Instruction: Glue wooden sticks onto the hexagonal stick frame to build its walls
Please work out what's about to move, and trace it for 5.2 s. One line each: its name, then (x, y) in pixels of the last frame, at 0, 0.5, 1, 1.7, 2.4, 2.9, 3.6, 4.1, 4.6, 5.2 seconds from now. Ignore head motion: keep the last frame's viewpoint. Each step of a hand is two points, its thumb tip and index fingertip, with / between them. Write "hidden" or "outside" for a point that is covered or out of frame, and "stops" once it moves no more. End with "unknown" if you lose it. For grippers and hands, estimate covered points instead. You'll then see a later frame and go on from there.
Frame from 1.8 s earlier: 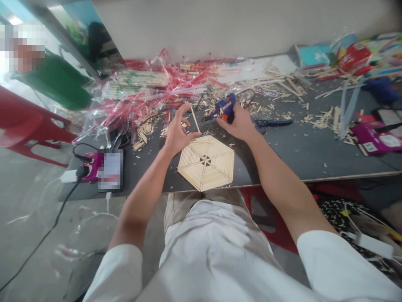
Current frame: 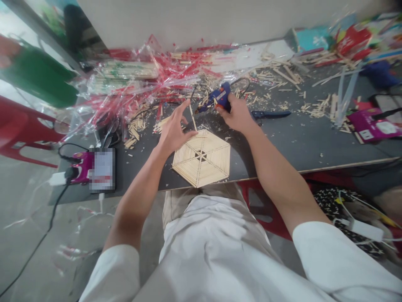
blue hot glue gun: (219, 96) (222, 94) (226, 96) (221, 98) (228, 98) stops
thin wooden stick: (193, 117) (194, 117) (187, 112) (186, 113) (185, 114) (185, 114) (193, 117) (194, 116) (197, 119) (197, 118)
left hand: (198, 132)/(189, 100) (200, 134)/(191, 100) (195, 127)/(178, 91) unknown
right hand: (215, 108)/(218, 102) (216, 105)/(220, 97) (219, 106)/(229, 94) (222, 104)/(219, 104) (194, 139)/(194, 140) (198, 136)/(198, 138) (197, 118)/(199, 100) (195, 119)/(194, 103) (199, 117)/(193, 106) (200, 115)/(195, 107)

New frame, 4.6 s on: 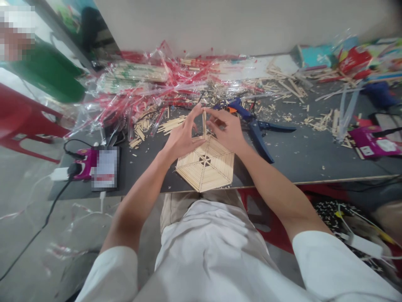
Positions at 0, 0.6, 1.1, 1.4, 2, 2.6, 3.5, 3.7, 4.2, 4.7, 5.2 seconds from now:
left hand: (206, 140)/(199, 103) (208, 140)/(200, 102) (209, 142)/(200, 103) (210, 142)/(200, 104) (210, 144)/(199, 103) (210, 144)/(197, 100) (212, 147)/(201, 103) (212, 149)/(203, 103) (211, 145)/(206, 107) (212, 147)/(201, 102) (212, 147)/(200, 100)
right hand: (206, 122)/(201, 111) (207, 120)/(202, 112) (205, 121)/(206, 113) (206, 121)/(204, 122) (207, 122)/(206, 126) stops

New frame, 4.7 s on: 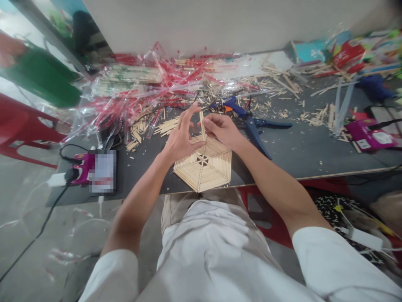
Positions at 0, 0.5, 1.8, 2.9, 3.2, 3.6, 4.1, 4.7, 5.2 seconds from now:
blue hot glue gun: (232, 104) (232, 104) (232, 104) (232, 104) (232, 104) (232, 104) (229, 101) (224, 102) (222, 106)
thin wooden stick: (202, 125) (202, 125) (200, 126) (196, 122) (196, 121) (193, 121) (196, 121) stops
thin wooden stick: (203, 125) (203, 125) (202, 125) (198, 121) (197, 121) (194, 121) (197, 120) stops
left hand: (208, 147)/(195, 102) (208, 147)/(195, 101) (208, 147)/(191, 100) (205, 140)/(190, 103) (204, 138)/(192, 105) (201, 135)/(188, 105) (204, 138)/(189, 104) stops
right hand: (203, 120)/(202, 129) (205, 117)/(203, 128) (206, 117)/(208, 125) (202, 125)/(204, 125) (212, 118)/(219, 120) (239, 101)/(235, 98) (227, 112)/(234, 102) (224, 116)/(227, 110) (223, 119)/(225, 113)

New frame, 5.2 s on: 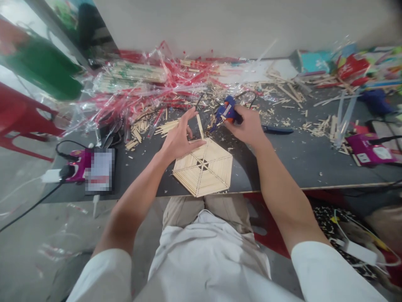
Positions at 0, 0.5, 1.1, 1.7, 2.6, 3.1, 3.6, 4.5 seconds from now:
blue hot glue gun: (226, 111) (224, 112) (224, 111) (225, 109) (227, 107) (226, 107) (227, 107) (230, 104)
left hand: (205, 143)/(194, 106) (205, 144)/(194, 107) (204, 144)/(195, 108) (205, 147)/(196, 110) (204, 149)/(198, 112) stops
right hand: (226, 124)/(228, 118) (223, 124)/(224, 118) (223, 122)/(222, 116) (225, 120)/(223, 113) (225, 118)/(224, 110) (218, 123)/(225, 107) (224, 118)/(224, 105) (227, 114)/(227, 102)

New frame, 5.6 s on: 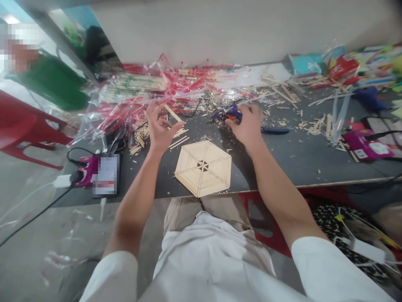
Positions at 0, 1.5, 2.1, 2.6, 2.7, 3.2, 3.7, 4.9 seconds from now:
thin wooden stick: (173, 113) (196, 128) (197, 129) (199, 130) (199, 131) (199, 130) (199, 129) (203, 132)
thin wooden stick: (173, 112) (198, 128) (199, 129) (200, 130) (200, 131) (200, 130) (200, 129) (203, 132)
thin wooden stick: hidden (211, 116) (206, 126) (203, 129) (202, 130) (202, 130) (201, 129) (205, 132)
left hand: (182, 122)/(153, 96) (203, 144)/(190, 110) (204, 148)/(192, 112) (205, 148)/(194, 112) (205, 148)/(194, 112) (207, 148)/(193, 111) (206, 146)/(192, 111) (209, 151)/(198, 112)
right hand: (226, 120)/(233, 111) (204, 125)/(208, 107) (203, 129)/(205, 117) (201, 132)/(201, 120) (202, 131)/(199, 120) (203, 130)/(196, 119) (202, 131)/(195, 119) (203, 126)/(203, 131)

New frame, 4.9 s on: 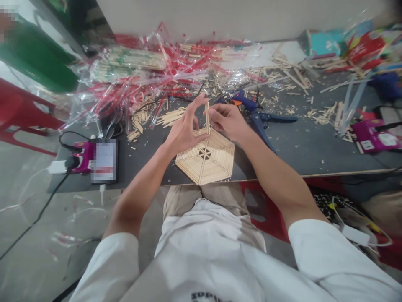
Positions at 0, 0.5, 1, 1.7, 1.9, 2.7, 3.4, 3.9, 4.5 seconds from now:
right hand: (208, 110)/(207, 117) (208, 111)/(208, 118) (209, 109)/(206, 116) (204, 127)/(209, 131) (203, 128)/(209, 132) (206, 122)/(208, 129) (204, 126)/(213, 129) (205, 116)/(207, 125) (211, 108)/(209, 125)

